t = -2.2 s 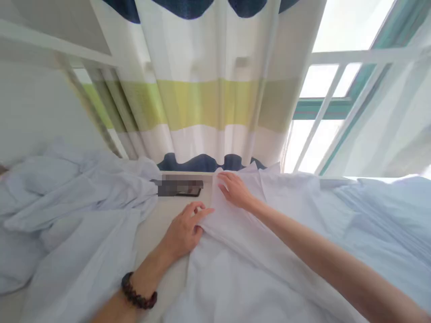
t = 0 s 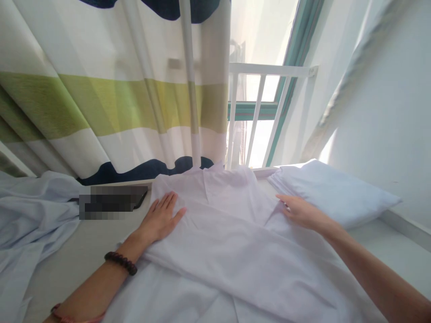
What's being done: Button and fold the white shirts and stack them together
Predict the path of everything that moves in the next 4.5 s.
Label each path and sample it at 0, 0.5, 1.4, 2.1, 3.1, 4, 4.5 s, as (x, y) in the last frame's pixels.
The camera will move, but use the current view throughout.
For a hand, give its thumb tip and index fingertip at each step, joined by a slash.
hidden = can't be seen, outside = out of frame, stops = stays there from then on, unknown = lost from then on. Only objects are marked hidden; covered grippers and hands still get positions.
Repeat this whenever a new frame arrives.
white button-up shirt: (217, 254) (219, 255) (218, 255) (218, 248) (215, 247) (214, 252) (211, 234)
left hand: (183, 209)/(175, 196) (182, 210)/(175, 196) (201, 227)/(198, 209) (209, 241)/(213, 218) (199, 260)/(197, 228) (191, 209)/(186, 200) (194, 177)/(196, 169)
right hand: (284, 207)/(272, 199) (285, 202)/(277, 199) (237, 190)/(235, 180) (240, 178)/(240, 169) (231, 173)/(236, 169) (221, 197)/(230, 189) (219, 162)/(219, 156)

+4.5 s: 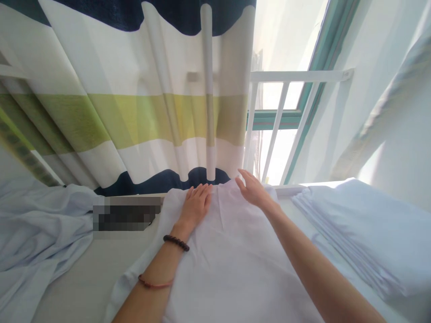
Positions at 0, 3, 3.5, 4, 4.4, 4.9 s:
white button-up shirt: (228, 265) (226, 243) (227, 247) (228, 248) (228, 245) (242, 308)
left hand: (210, 193)/(212, 184) (204, 186)/(207, 184) (206, 170)/(207, 169) unknown
right hand: (238, 178)/(237, 170) (233, 176)/(236, 174) (237, 168)/(236, 170) (239, 168)/(237, 167) (253, 183)/(251, 181) (281, 263)/(271, 256)

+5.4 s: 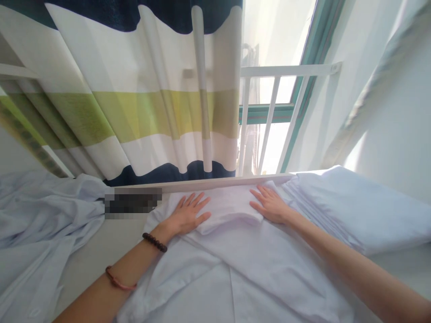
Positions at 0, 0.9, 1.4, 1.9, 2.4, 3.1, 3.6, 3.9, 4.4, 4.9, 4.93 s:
white button-up shirt: (228, 262) (231, 277) (232, 280) (232, 279) (232, 274) (232, 267) (233, 274) (233, 276) stops
left hand: (208, 213)/(208, 200) (214, 222)/(223, 221) (223, 226)/(225, 222) (223, 223)/(218, 224) (217, 223)/(215, 217) (225, 240)/(231, 220) (176, 234)/(196, 217) (179, 222)/(196, 209) (176, 215)/(186, 214) (170, 222)/(182, 216) (172, 225)/(185, 217)
right hand: (253, 203)/(253, 192) (253, 220)/(249, 218) (251, 224)/(249, 223) (251, 219)/(253, 221) (250, 219)/(252, 217) (249, 228)/(252, 233) (282, 213)/(266, 206) (275, 203)/(265, 203) (281, 205)/(273, 207) (288, 214)/(279, 214) (287, 216)/(277, 213)

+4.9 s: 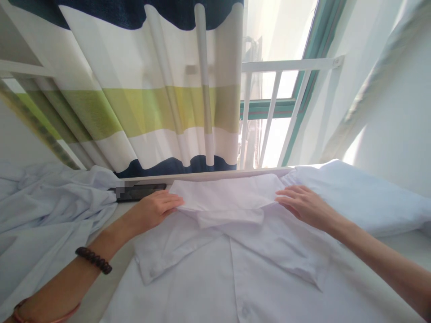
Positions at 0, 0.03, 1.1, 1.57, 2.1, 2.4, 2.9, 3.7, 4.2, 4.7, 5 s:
left hand: (175, 208)/(186, 203) (177, 210)/(189, 204) (210, 202)/(215, 199) (201, 198)/(195, 188) (209, 205)/(205, 193) (217, 229)/(217, 211) (215, 227)/(212, 230) (213, 222)/(210, 227) (211, 227)/(205, 230) (213, 231)/(220, 232) (222, 242)/(231, 243)
right hand: (282, 202)/(275, 202) (282, 204)/(273, 202) (258, 203)/(249, 199) (257, 190)/(262, 181) (247, 199)/(251, 187) (243, 224)/(242, 206) (253, 223)/(261, 228) (260, 223)/(266, 226) (258, 220)/(261, 225) (257, 222)/(260, 224) (259, 226)/(261, 224)

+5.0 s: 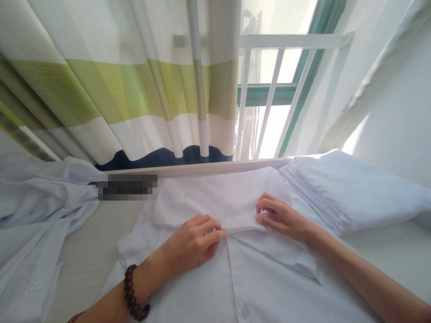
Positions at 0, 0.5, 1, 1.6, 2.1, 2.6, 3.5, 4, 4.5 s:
left hand: (217, 240)/(226, 241) (211, 232)/(217, 237) (214, 235)/(226, 234) (209, 229)/(213, 210) (194, 195)/(188, 183) (199, 208)/(201, 197) (199, 241)/(206, 245) (206, 208)/(210, 204) (192, 194)/(189, 183)
right hand: (257, 221)/(259, 219) (257, 227)/(259, 234) (262, 229)/(262, 238) (250, 227)/(266, 238) (251, 189)/(253, 177) (244, 205)/(242, 188) (258, 231)/(253, 238) (242, 189)/(243, 181) (255, 181)/(259, 171)

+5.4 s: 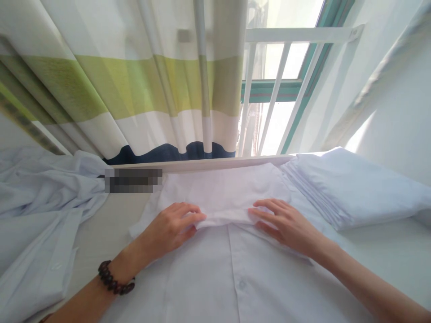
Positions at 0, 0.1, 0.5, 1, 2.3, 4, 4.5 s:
white button-up shirt: (230, 243) (230, 244) (231, 249) (228, 239) (228, 230) hidden (229, 235)
left hand: (193, 224)/(205, 221) (194, 217)/(204, 217) (199, 217)/(205, 217) (183, 185)/(182, 177) (207, 198)/(209, 183) unknown
right hand: (260, 224)/(250, 216) (262, 217)/(253, 219) (259, 214)/(259, 219) (265, 178)/(261, 167) (242, 202)/(240, 185) unknown

